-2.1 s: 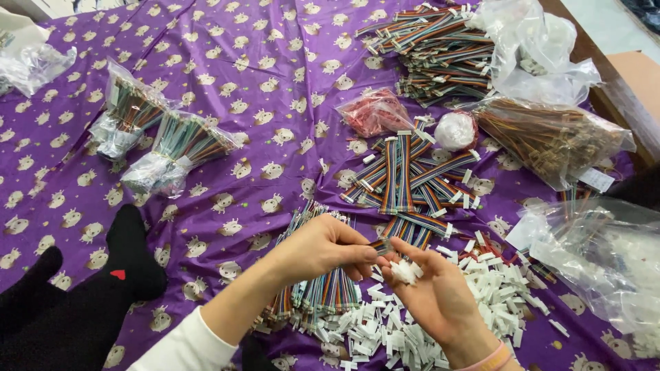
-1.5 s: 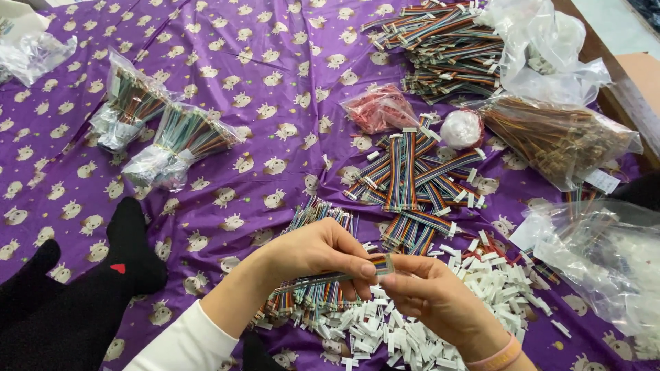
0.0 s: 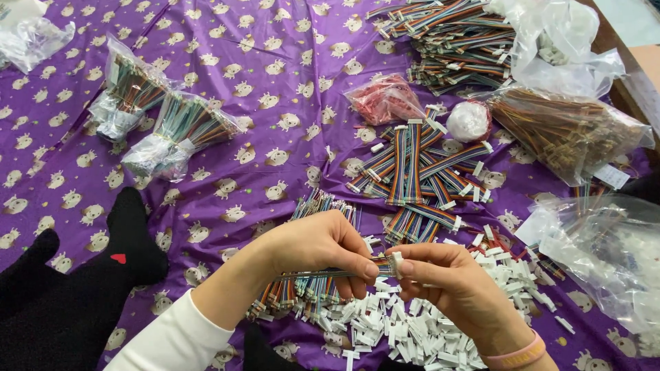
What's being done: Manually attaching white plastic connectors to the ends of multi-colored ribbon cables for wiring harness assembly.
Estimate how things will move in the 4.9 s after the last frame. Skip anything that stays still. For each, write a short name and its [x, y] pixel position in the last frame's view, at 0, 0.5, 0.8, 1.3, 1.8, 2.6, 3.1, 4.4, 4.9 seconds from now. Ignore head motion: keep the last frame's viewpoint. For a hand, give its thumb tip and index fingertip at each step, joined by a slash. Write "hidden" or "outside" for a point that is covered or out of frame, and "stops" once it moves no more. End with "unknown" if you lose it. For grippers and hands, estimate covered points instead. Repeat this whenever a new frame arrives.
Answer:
rainbow ribbon cable: [332, 273] [335, 270] [335, 271] [335, 268] [334, 263] [350, 267] [354, 269] [333, 265] [320, 257]
left hand: [378, 275]/[372, 285] [377, 273]/[368, 285] [374, 277]/[367, 289] [375, 267]/[366, 282] [381, 263]/[370, 280] [385, 248]/[357, 273] [390, 254]/[376, 272] [378, 267]/[361, 287] [384, 256]/[376, 262]
right hand: [401, 267]/[391, 257] [398, 267]/[388, 256] [397, 267]/[387, 257] [394, 269]/[388, 258] [389, 264]/[387, 255] [403, 258]/[396, 250] [404, 262]/[398, 254] [383, 268]/[379, 264] [395, 260]/[389, 253]

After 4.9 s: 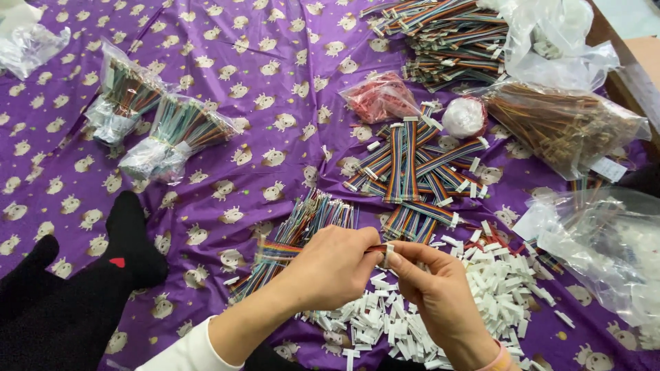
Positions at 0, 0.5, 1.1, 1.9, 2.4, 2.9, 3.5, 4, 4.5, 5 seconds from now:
rainbow ribbon cable: [315, 255] [333, 220] [341, 225] [443, 130] stops
rainbow ribbon cable: hidden hidden hidden [360, 224] [374, 189] [335, 217] [377, 288] [369, 295] [374, 297] [398, 271]
white plastic connector: [389, 254] [407, 239] [404, 241] [443, 164] stops
left hand: [379, 253]/[371, 259] [389, 241]/[382, 246] [385, 241]/[383, 246] [360, 246]/[339, 265] [392, 238]/[404, 237] [324, 163]/[343, 160] [412, 264]/[413, 278] [413, 274]/[410, 280] [416, 267]/[409, 289] [416, 259]/[420, 273]
right hand: [391, 257]/[385, 250] [412, 243]/[407, 234] [407, 246]/[403, 238] [357, 286]/[353, 308] [380, 260]/[380, 285] [348, 287]/[345, 303] [415, 244]/[405, 255] [402, 251]/[399, 253] [400, 247]/[397, 253] [415, 230]/[405, 241]

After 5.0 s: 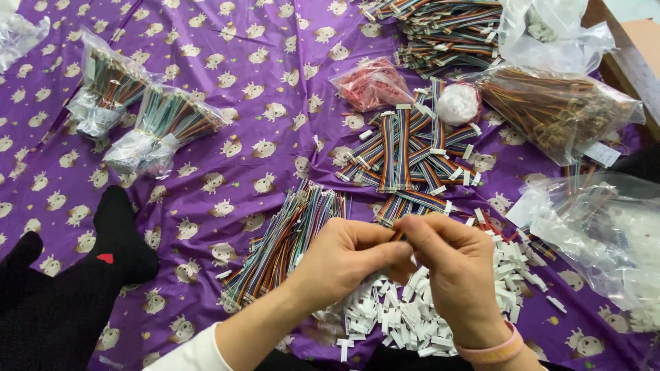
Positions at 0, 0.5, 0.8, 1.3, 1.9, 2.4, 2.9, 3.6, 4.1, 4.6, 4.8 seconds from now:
rainbow ribbon cable: [390, 263] [331, 232] [334, 258] [336, 257] [320, 261] [323, 260] [325, 259] [326, 260] [326, 255] [337, 253] [342, 253]
white plastic connector: hidden hidden [387, 233] [392, 246] [386, 245] [382, 247] [384, 247] [384, 248] [383, 243] [389, 240] [394, 235]
left hand: [408, 250]/[412, 264] [373, 224]/[380, 230] [376, 256]/[380, 265] [376, 256]/[381, 264] [363, 256]/[363, 267] [362, 259]/[359, 269] [364, 257]/[360, 269] [364, 261]/[357, 273] [367, 252]/[360, 270] [375, 232]/[367, 253] [378, 236]/[372, 254]
right hand: [407, 221]/[397, 231] [400, 237]/[389, 211] [391, 237]/[379, 222] [389, 252]/[373, 235] [391, 250]/[383, 240] [389, 249]/[381, 239] [390, 251]/[382, 239] [387, 252]/[381, 241] [383, 248]/[383, 236] [392, 244]/[388, 233] [397, 240]/[390, 230]

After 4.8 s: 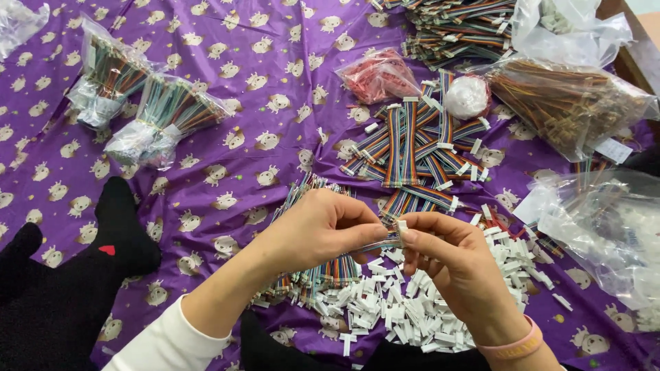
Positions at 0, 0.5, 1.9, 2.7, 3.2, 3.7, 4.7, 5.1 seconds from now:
rainbow ribbon cable: [349, 248] [346, 247] [350, 248] [324, 245] [319, 233] [321, 239] [454, 137] [454, 137]
white plastic connector: [402, 231] [406, 233] [405, 237] [393, 241] [395, 234] [395, 237] [496, 159] [496, 159]
left hand: [386, 232]/[380, 249] [383, 224]/[349, 246] [382, 236]/[361, 258] [383, 241]/[362, 266] [378, 238]/[355, 247] [381, 239]/[369, 245] [319, 241]/[304, 244] [366, 223]/[356, 240]
right hand: [405, 236]/[398, 226] [408, 238]/[402, 226] [409, 240]/[401, 229] [388, 245]/[386, 242] [397, 238]/[393, 227] [397, 240]/[391, 230] [356, 246]/[361, 276] [371, 253]/[375, 267]

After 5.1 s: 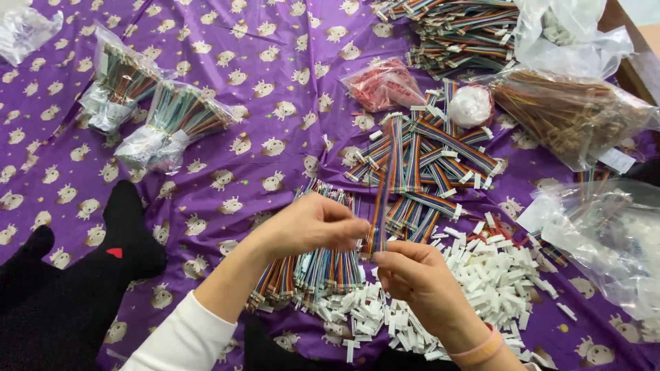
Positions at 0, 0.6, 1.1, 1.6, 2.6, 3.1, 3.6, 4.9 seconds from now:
rainbow ribbon cable: [383, 198] [361, 180] [370, 276] [369, 288] [346, 261] [333, 253] [343, 264] [336, 261]
white plastic connector: hidden hidden hidden hidden hidden [397, 243] [396, 256] [396, 251]
left hand: [369, 229]/[359, 246] [379, 198]/[394, 208] [414, 248]/[422, 253] [417, 263]/[426, 272] [383, 259]/[383, 270] [376, 246]/[380, 256] [378, 263]/[382, 272] [378, 259]/[372, 273]
right hand: [374, 258]/[378, 273] [369, 263]/[377, 280] [422, 233]/[400, 232] [419, 244]/[407, 241] [398, 247]/[389, 223] [386, 254]/[371, 245] [386, 260]/[366, 255] [401, 256]/[391, 245]

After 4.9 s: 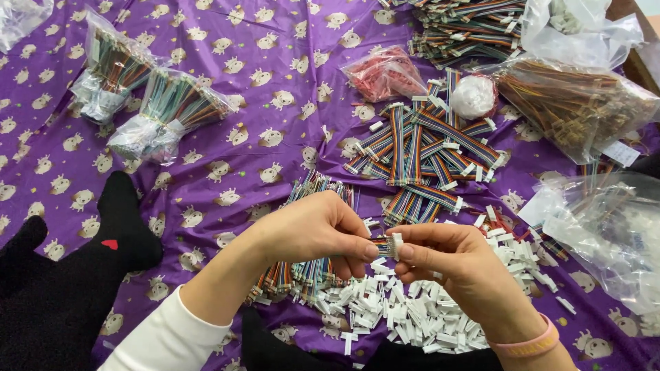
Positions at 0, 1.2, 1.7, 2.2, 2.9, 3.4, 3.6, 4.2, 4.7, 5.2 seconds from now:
rainbow ribbon cable: [335, 256] [333, 256] [337, 256] [335, 257] [332, 249] [340, 247] [340, 248] [338, 246] [326, 244] [316, 239]
left hand: [379, 253]/[373, 267] [378, 257]/[372, 269] [378, 256]/[374, 266] [377, 259]/[370, 271] [382, 251]/[378, 268] [384, 227]/[343, 242] [390, 246]/[385, 259] [386, 235]/[382, 254] [382, 245]/[371, 266] [384, 236]/[369, 246]

